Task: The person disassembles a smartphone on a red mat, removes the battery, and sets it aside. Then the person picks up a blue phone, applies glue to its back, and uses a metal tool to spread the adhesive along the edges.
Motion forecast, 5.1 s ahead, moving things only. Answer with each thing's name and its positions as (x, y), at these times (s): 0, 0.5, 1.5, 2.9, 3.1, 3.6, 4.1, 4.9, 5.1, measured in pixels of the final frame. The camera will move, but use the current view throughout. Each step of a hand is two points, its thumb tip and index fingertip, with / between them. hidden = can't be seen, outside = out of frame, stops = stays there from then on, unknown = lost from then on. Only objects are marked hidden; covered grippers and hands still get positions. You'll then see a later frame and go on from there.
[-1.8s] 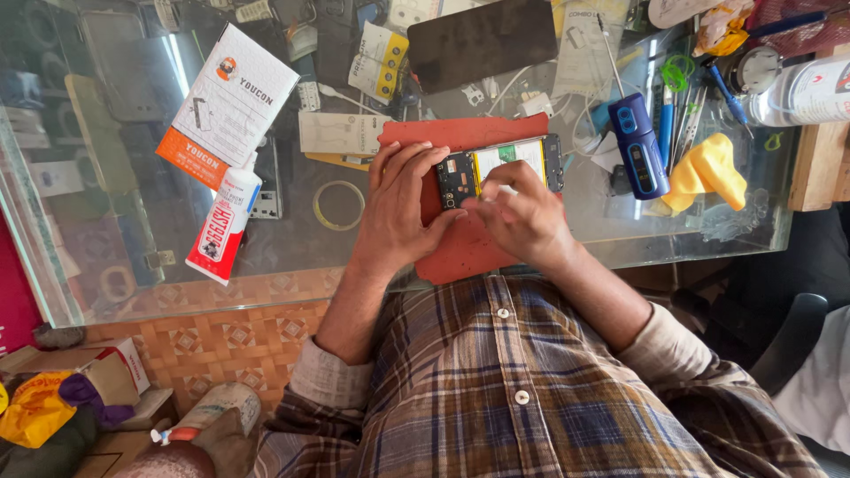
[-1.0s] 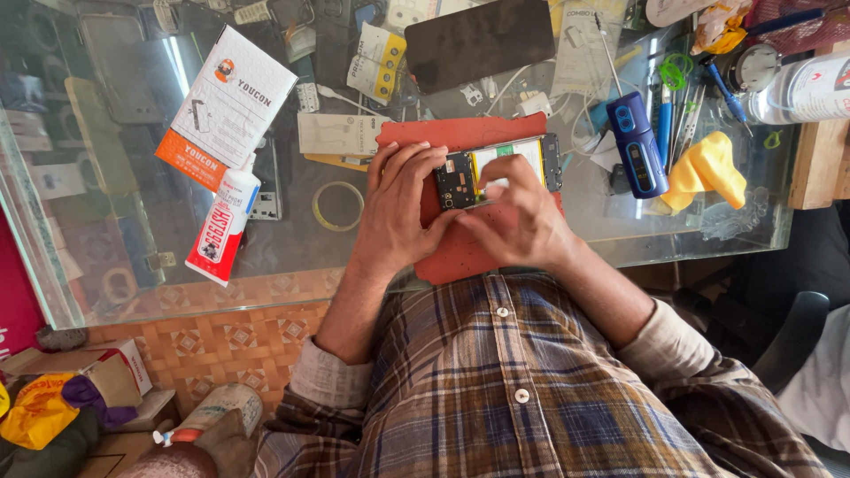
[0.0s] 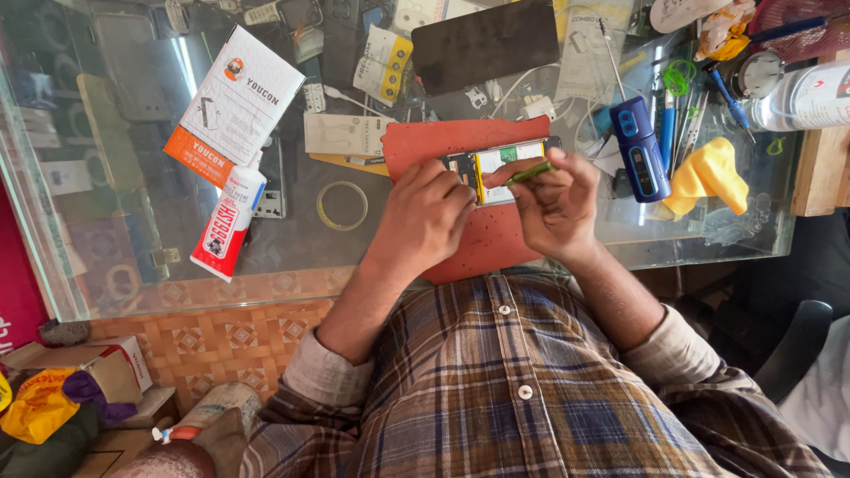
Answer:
green precision screwdriver: (526, 174) (543, 170) (625, 112) (485, 176) (483, 178) (480, 178) (488, 175) (488, 162) (494, 160)
left hand: (474, 206)/(469, 196) (471, 212)/(465, 206) (466, 198)/(462, 191) (427, 160)/(422, 147) (415, 160)/(416, 144) (434, 175)/(431, 134) (421, 142)/(427, 126) (470, 217)/(465, 183) (471, 215)/(462, 185)
right hand: (517, 187)/(552, 154) (529, 184)/(573, 144) (601, 132)/(669, 83) (475, 178)/(487, 163) (478, 205)/(498, 179) (464, 192)/(478, 172) (491, 187)/(492, 175) (495, 175)/(493, 169) (477, 170)/(505, 142)

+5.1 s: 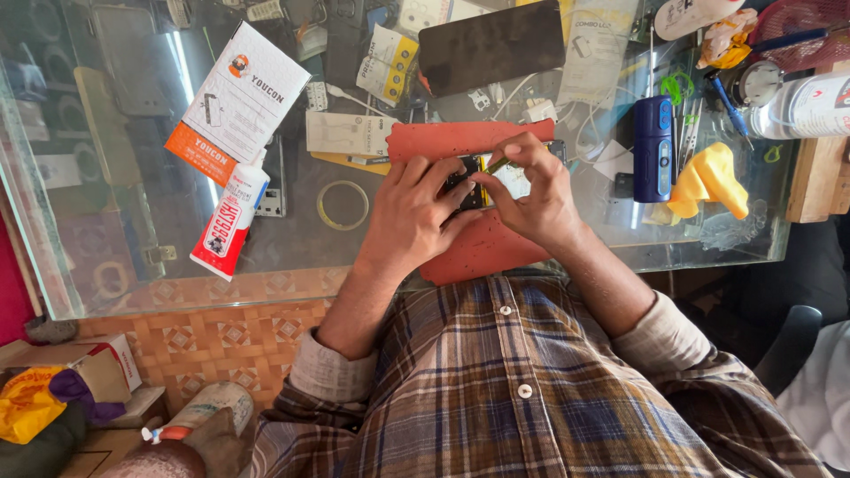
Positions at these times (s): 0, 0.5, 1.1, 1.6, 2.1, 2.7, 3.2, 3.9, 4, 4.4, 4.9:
green precision screwdriver: (498, 162) (543, 148) (507, 148) (483, 157) (484, 151) (485, 153) (483, 158) (486, 150) (487, 152) (503, 145) (507, 168)
left hand: (474, 217)/(466, 187) (477, 183)/(472, 179) (458, 197)/(442, 161) (459, 212)/(425, 152) (427, 164)/(437, 157) (428, 163)/(430, 140) (477, 220)/(459, 173) (479, 217)/(476, 176) (480, 217)/(481, 172) (479, 218)/(470, 176) (471, 163)/(471, 156)
right hand: (481, 172)/(511, 145) (528, 163)/(574, 125) (496, 165)/(538, 135) (470, 173)/(496, 144) (473, 159)/(495, 138) (475, 175)/(499, 145) (490, 170)/(482, 158) (469, 156)/(500, 114) (487, 161)/(494, 133) (503, 156)/(523, 129) (505, 187)/(521, 131)

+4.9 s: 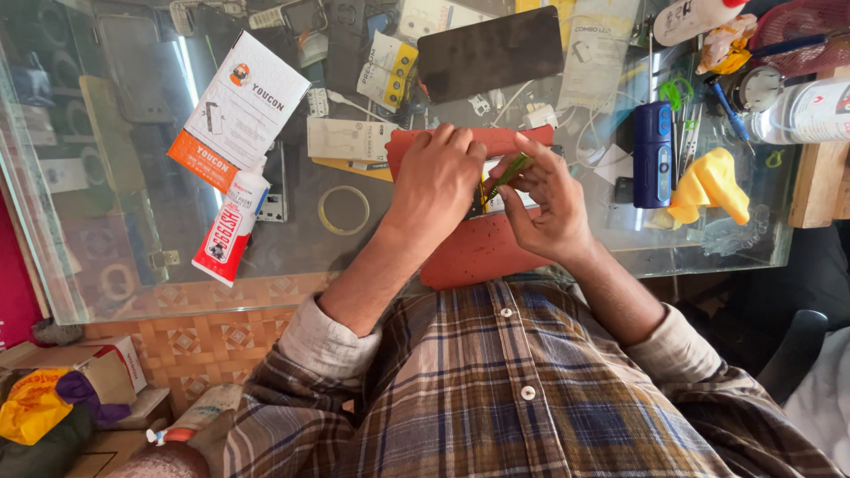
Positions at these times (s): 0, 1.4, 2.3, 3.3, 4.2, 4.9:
green precision screwdriver: (506, 174) (545, 154) (546, 155) (535, 168) (527, 171) (533, 155)
left hand: (471, 169)/(470, 162) (453, 182)/(450, 176) (471, 204)/(470, 201) (472, 206)/(456, 178) (414, 177)/(417, 159) (468, 225)/(440, 157)
right hand: (505, 192)/(520, 137) (540, 161)/(579, 107) (537, 160)/(575, 107) (530, 182)/(569, 127) (522, 183)/(562, 146) (523, 166)/(570, 124)

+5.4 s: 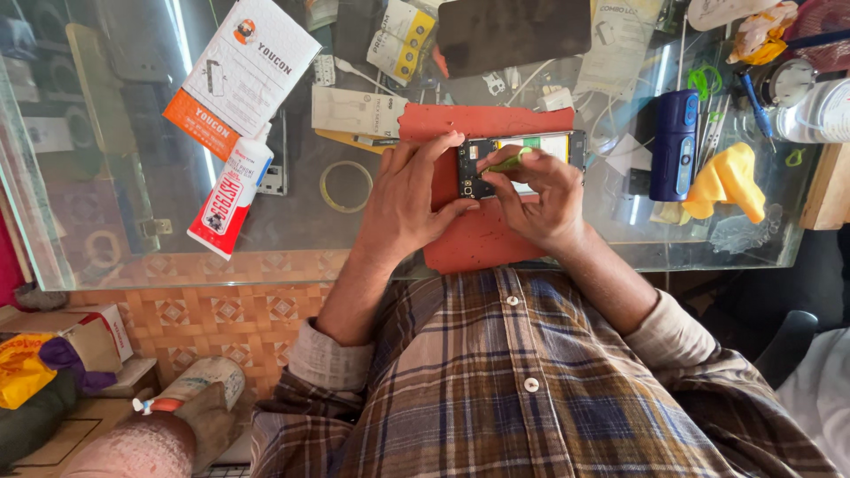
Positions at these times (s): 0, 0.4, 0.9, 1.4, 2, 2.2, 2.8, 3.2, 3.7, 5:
green precision screwdriver: (505, 163) (500, 173) (496, 175) (494, 189) (485, 175) (486, 168) (489, 165) (492, 159) (530, 153) (483, 128)
left hand: (479, 207)/(452, 133) (480, 206)/(452, 129) (452, 182)/(433, 136) (471, 202)/(451, 139) (472, 203)/(445, 133) (474, 203)/(448, 135) (472, 200)/(450, 134) (473, 203)/(451, 137) (469, 187)/(462, 172) (482, 204)/(436, 118)
right hand: (492, 177)/(525, 148) (489, 183)/(518, 167) (501, 173)/(506, 172) (484, 187)/(482, 189) (479, 179)/(480, 165) (483, 166)/(509, 143) (469, 179)/(496, 149) (482, 169)/(496, 136) (515, 165)/(556, 138) (478, 144)/(503, 113)

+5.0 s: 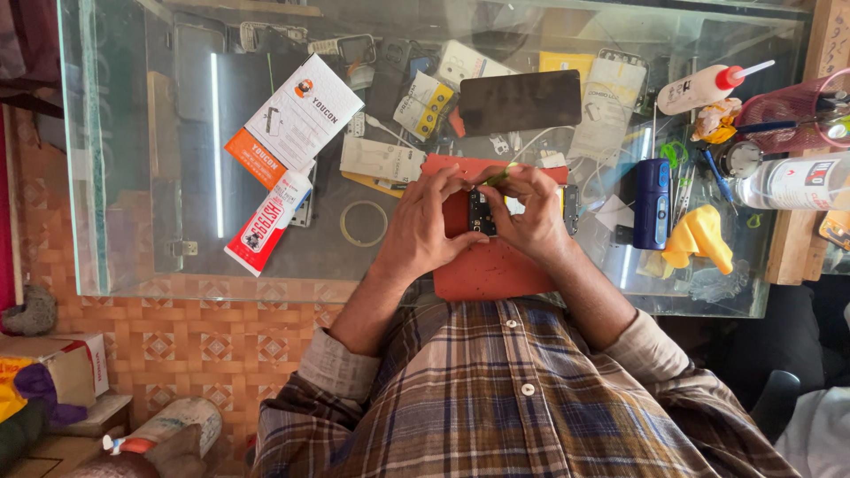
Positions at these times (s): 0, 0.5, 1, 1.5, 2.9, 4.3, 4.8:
green precision screwdriver: (491, 177) (477, 187) (478, 194) (478, 188) (483, 178) (542, 180) (521, 200)
left hand: (486, 243)/(452, 165) (479, 245)/(443, 168) (472, 244)/(439, 169) (478, 246)/(440, 171) (479, 248)/(445, 171) (466, 195)/(463, 193) (459, 186)/(454, 180)
right hand: (486, 191)/(509, 165) (476, 195)/(484, 181) (464, 199)/(486, 183) (470, 194)/(479, 177) (468, 186)/(487, 156) (523, 197)/(570, 158) (505, 215)/(548, 180)

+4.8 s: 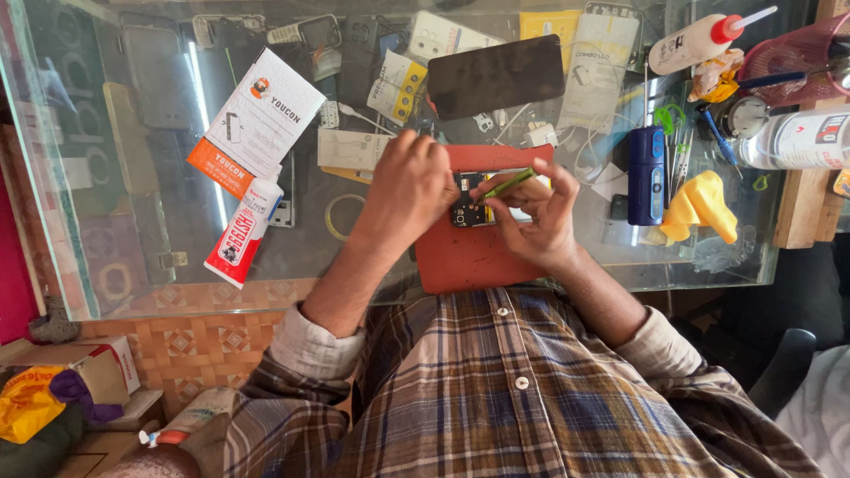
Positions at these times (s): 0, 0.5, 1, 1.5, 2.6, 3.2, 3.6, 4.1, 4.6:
green precision screwdriver: (506, 185) (481, 209) (473, 225) (464, 230) (466, 229) (466, 226) (473, 210) (477, 216) (534, 171)
left hand: (442, 174)/(436, 168) (432, 175)/(431, 174) (447, 227)/(423, 175) (446, 214)/(421, 173) (455, 221)/(432, 174) (457, 217)/(434, 173) (462, 230)/(434, 177) (464, 228)/(438, 173) (475, 233)/(458, 165)
right hand: (492, 201)/(531, 163) (475, 223)/(498, 200) (457, 229)/(456, 227) (474, 236)/(472, 245) (466, 235)/(463, 237) (476, 232)/(471, 234) (452, 236)/(474, 211) (476, 223)/(484, 199) (512, 187)/(572, 148)

